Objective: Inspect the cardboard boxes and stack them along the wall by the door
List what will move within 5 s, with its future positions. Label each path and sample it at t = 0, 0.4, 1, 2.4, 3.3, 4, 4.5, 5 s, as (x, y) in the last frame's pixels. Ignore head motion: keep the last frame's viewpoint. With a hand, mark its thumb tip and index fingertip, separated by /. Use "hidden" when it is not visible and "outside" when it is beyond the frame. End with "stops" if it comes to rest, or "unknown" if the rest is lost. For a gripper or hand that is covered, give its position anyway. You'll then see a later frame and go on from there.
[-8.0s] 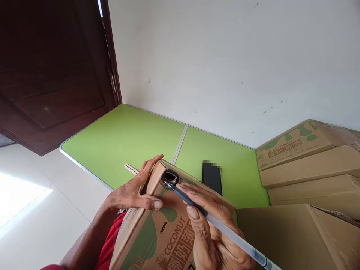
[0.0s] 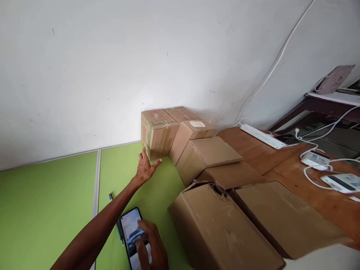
plain cardboard box with torn taped corner: (219, 229) (215, 232) outside hidden hidden hidden hidden hidden
left hand: (165, 159)/(147, 148) (177, 194)/(188, 190) outside/(103, 237) outside/(15, 227) unknown
right hand: (144, 237)/(140, 223) outside/(243, 269) unknown

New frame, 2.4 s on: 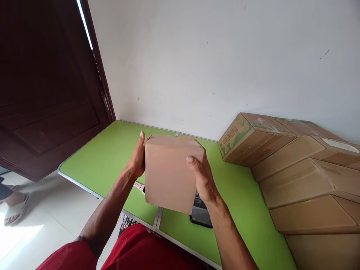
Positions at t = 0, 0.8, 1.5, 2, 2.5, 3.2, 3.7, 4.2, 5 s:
pen with black grip: (184, 177) (184, 177) (184, 177) (184, 177) (184, 177) (208, 150) (257, 260) (278, 259) (309, 257)
plain cardboard box with torn taped corner: (172, 173) (171, 181) (165, 247) (169, 252) (159, 235) (153, 235) (157, 256) (162, 255) (163, 257)
left hand: (145, 131)/(161, 137) (157, 193)/(170, 152) (164, 200)/(177, 198) (170, 231)/(170, 211) (153, 213)/(158, 215) (159, 226)/(164, 205) (164, 229)/(168, 210) (169, 231)/(172, 212) (166, 229)/(170, 212)
right hand: (188, 155)/(187, 140) (190, 158)/(178, 162) (185, 219)/(177, 224) (187, 245)/(180, 209) (181, 173)/(185, 172) (205, 147)/(197, 156) (267, 265)/(234, 235) unknown

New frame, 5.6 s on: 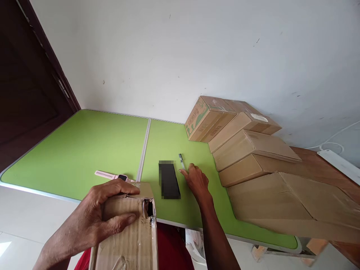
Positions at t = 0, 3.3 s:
black smartphone: (169, 180) (173, 171)
plain cardboard box with torn taped corner: (127, 234) (129, 225)
left hand: (134, 210)/(138, 193) (128, 205)/(133, 190)
right hand: (182, 169)/(186, 172) (175, 165)/(176, 173)

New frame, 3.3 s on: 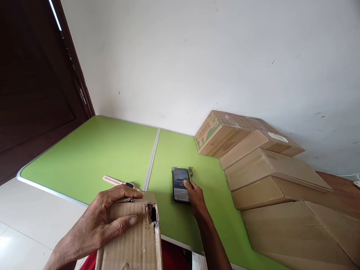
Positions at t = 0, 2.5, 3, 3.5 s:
plain cardboard box with torn taped corner: (132, 238) (102, 112) (105, 110) (105, 110)
left hand: (136, 216)/(141, 201) (93, 105)/(92, 107) (100, 100)/(97, 101) (175, 145)/(173, 141)
right hand: (183, 179)/(183, 187) (107, 119)/(107, 121) (109, 121)/(108, 122) (286, 218)/(282, 212)

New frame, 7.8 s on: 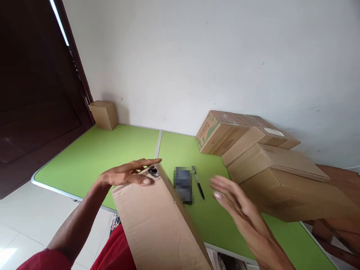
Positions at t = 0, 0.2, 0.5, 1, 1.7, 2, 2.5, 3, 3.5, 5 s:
pen with black grip: (198, 182) (198, 182) (198, 182) (198, 182) (198, 182) (198, 177) (211, 197) (208, 202) (230, 178) hidden
black smartphone: (183, 185) (183, 185) (183, 185) (183, 185) (183, 185) (183, 185) (183, 185) (183, 185) (183, 185) (204, 181)
plain cardboard box with small corner hole: (160, 225) (164, 224) (153, 215) (148, 216) (149, 211) (151, 215) (153, 220) (153, 221) (152, 218) (152, 216)
left hand: (149, 179)/(160, 160) (164, 181)/(174, 166) (161, 182)/(168, 170) (158, 181)/(161, 172) (148, 184)/(159, 172) (151, 185)/(161, 174) (155, 188)/(165, 176) (155, 187)/(164, 176) (155, 187)/(164, 176) (152, 184)/(162, 175)
right hand: (212, 194)/(209, 179) (172, 176)/(169, 164) (164, 172)/(159, 165) (160, 189)/(162, 168) (189, 184)/(196, 187) (197, 181)/(199, 186) (186, 187)/(181, 182) (180, 190)/(176, 187) (204, 175)/(197, 179) (202, 192)/(195, 181)

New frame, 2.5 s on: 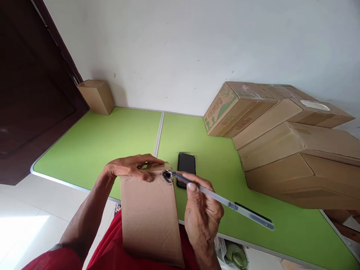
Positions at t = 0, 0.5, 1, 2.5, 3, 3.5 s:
pen with black grip: (222, 200) (217, 202) (246, 168) hidden (202, 166) (202, 166)
black smartphone: (186, 170) (186, 170) (186, 170) (211, 173) (155, 231) (161, 225)
plain cardboard box with small corner hole: (151, 216) (150, 216) (149, 213) (149, 212) (142, 200) (131, 208)
right hand: (188, 182)/(183, 177) (181, 185)/(176, 181) (212, 164)/(202, 168) (209, 186)/(200, 172) (179, 216)/(146, 241) (184, 222)/(158, 209)

